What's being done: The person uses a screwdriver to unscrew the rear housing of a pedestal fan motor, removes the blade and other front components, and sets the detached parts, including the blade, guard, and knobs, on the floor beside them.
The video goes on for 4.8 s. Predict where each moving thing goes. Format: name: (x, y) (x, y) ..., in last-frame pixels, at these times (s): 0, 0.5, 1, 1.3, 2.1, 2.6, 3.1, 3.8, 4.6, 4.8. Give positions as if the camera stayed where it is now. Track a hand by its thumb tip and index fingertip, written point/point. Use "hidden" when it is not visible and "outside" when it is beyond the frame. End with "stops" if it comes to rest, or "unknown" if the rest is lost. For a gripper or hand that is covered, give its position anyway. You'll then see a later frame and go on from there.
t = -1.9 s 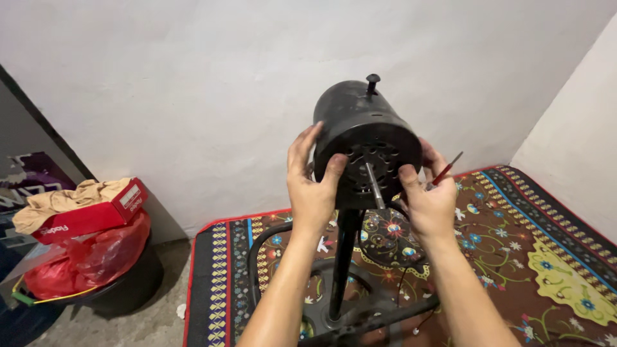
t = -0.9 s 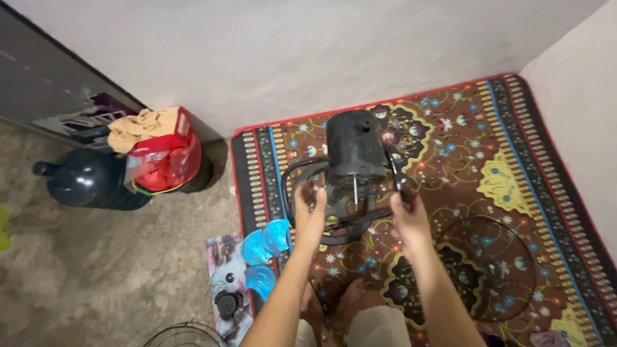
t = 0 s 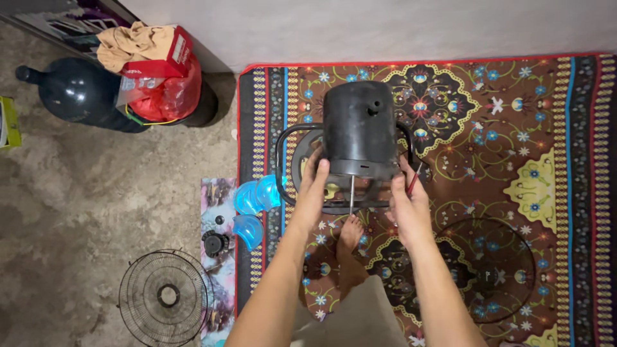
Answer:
black pedestal fan with motor housing: (360, 131) (358, 125) (355, 126) (357, 124) (356, 129) (356, 130) (358, 130) (353, 163) (356, 152) (364, 150)
red screwdriver with clear handle: (414, 180) (415, 174) (407, 169) (410, 171) (404, 167) hidden hidden hidden hidden hidden
left hand: (324, 161)/(324, 146) (325, 158)/(321, 145) (323, 159)/(315, 139) (320, 157)/(318, 140) (316, 157)/(319, 144) (318, 162)/(320, 150) (316, 173)/(314, 152) (319, 183)/(323, 166) (326, 184)/(329, 165) (329, 180)/(329, 160)
right hand: (399, 176)/(400, 159) (394, 168)/(397, 153) (388, 170)/(393, 154) (392, 168)/(397, 158) (387, 178)/(391, 156) (375, 175)/(382, 149) (370, 174)/(374, 161) (354, 189)/(361, 166) (357, 181)/(364, 163) (362, 176)/(368, 166)

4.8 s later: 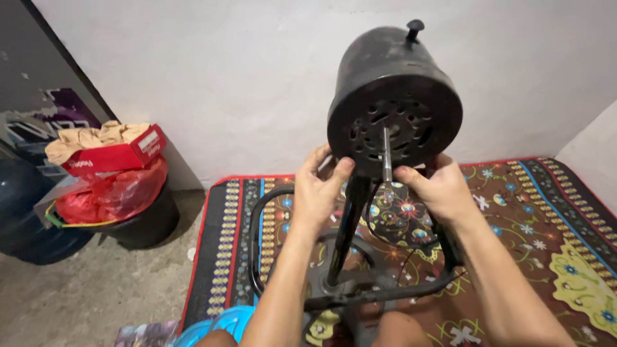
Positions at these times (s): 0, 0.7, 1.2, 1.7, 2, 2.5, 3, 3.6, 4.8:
black pedestal fan with motor housing: (394, 103) (380, 109) (377, 104) (369, 103) (384, 103) (383, 105) (382, 104) (380, 110) (384, 105)
red screwdriver with clear handle: hidden (428, 176) hidden hidden hidden (441, 125) (436, 124) hidden hidden
left hand: (349, 159)/(343, 142) (344, 165)/(333, 138) (330, 153)/(340, 135) (314, 146)/(331, 128) (324, 143)/(331, 125) (324, 143)/(336, 124) (300, 129)/(333, 121) (346, 156)/(342, 142) (352, 162)/(338, 158)
right hand: (396, 168)/(398, 159) (388, 195)/(401, 153) (375, 185)/(396, 162) (363, 190)/(398, 156) (454, 125)/(422, 118) (444, 128)/(398, 123) (436, 127)/(401, 109) (405, 131)/(393, 126) (381, 190)/(386, 191)

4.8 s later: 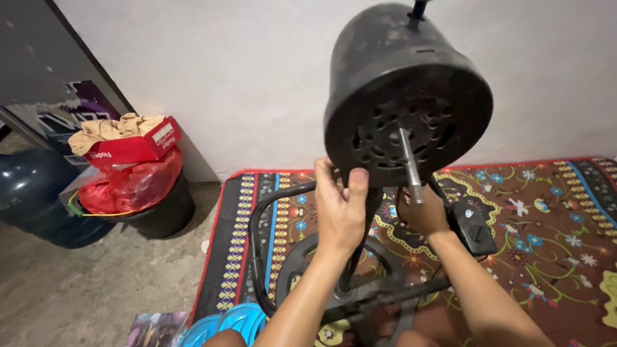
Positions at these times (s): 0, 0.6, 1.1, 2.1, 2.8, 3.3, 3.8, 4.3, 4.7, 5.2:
black pedestal fan with motor housing: (405, 98) (410, 95) (403, 95) (410, 93) (411, 95) (414, 93) (416, 99) (331, 326) stops
red screwdriver with clear handle: hidden (469, 186) (462, 192) (471, 191) (465, 193) (467, 188) (464, 201) (371, 317) outside outside
left hand: (362, 168)/(347, 161) (369, 159)/(353, 146) (359, 155)/(347, 147) (363, 151)/(348, 146) (361, 157)/(348, 146) (364, 154)/(348, 141) (362, 174)/(339, 150) (347, 338)/(345, 326) outside outside
right hand: (401, 194)/(407, 195) (431, 172)/(458, 130) (426, 174)/(457, 136) (431, 170)/(455, 133) (428, 172)/(454, 133) (427, 168)/(451, 129) (426, 181)/(456, 146) (371, 319)/(364, 316) outside outside

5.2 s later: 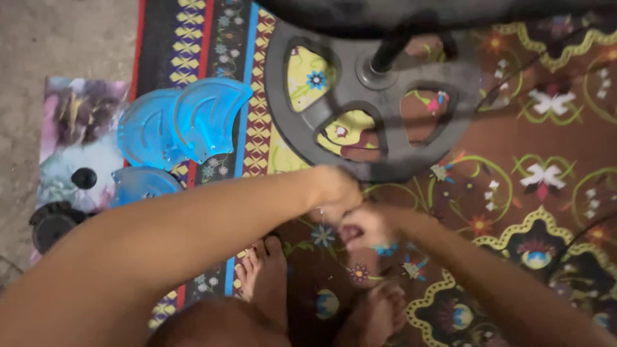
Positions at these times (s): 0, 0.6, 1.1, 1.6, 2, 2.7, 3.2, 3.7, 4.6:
red screwdriver with clear handle: (351, 232) (372, 190) (391, 150) (387, 146) (387, 140) (543, 132) hidden hidden hidden
small silver screw: hidden hidden (361, 151) (356, 147) (391, 141) (485, 125) hidden hidden hidden
left hand: (330, 230)/(328, 213) (322, 236)/(327, 234) (358, 159)/(357, 159) (355, 142)/(354, 148) (342, 134)/(346, 146) (484, 126)/(462, 123) unknown
right hand: (350, 250)/(346, 238) (338, 273)/(329, 263) (365, 157)/(367, 148) (358, 151)/(362, 141) (363, 143)/(363, 130) (499, 133)/(492, 128) unknown

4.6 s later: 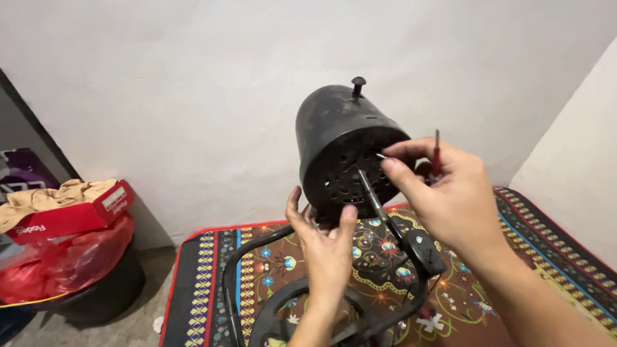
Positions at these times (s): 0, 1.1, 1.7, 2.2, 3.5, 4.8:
black pedestal fan with motor housing: (353, 149) (362, 148) (370, 146) (375, 142) (376, 142) (366, 140)
red screwdriver with clear handle: (436, 159) (417, 148) (396, 142) (373, 137) (397, 159) (371, 158)
small silver screw: (381, 156) (367, 146) (357, 144) (352, 146) (357, 143) (350, 140)
left hand: (349, 209)/(296, 188) (335, 191)/(297, 173) (336, 189)/(302, 171) stops
right hand: (389, 164)/(388, 157) (373, 153)/(377, 143) (364, 148)/(368, 141) (354, 150)/(358, 137) (407, 186)/(409, 159) (374, 175)/(394, 144)

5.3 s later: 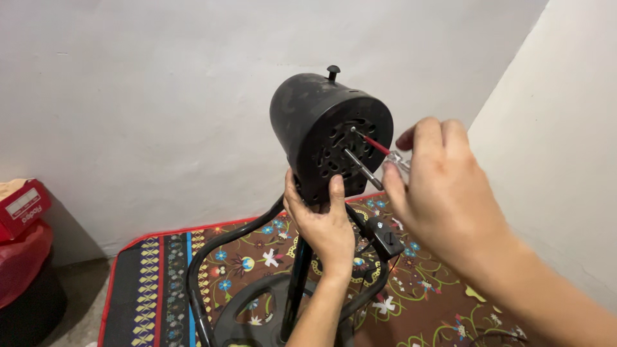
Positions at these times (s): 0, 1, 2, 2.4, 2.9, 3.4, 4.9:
left hand: (337, 176)/(292, 164) (336, 176)/(293, 165) (342, 187)/(282, 165) (344, 191)/(289, 167) (348, 189)/(292, 167) (349, 191)/(292, 168) (349, 194)/(291, 171)
right hand: (388, 160)/(409, 143) (399, 163)/(408, 151) (384, 160)/(405, 173) (384, 147)/(406, 159) (389, 152)/(406, 149) (374, 141)/(382, 168) (387, 145)/(391, 149)

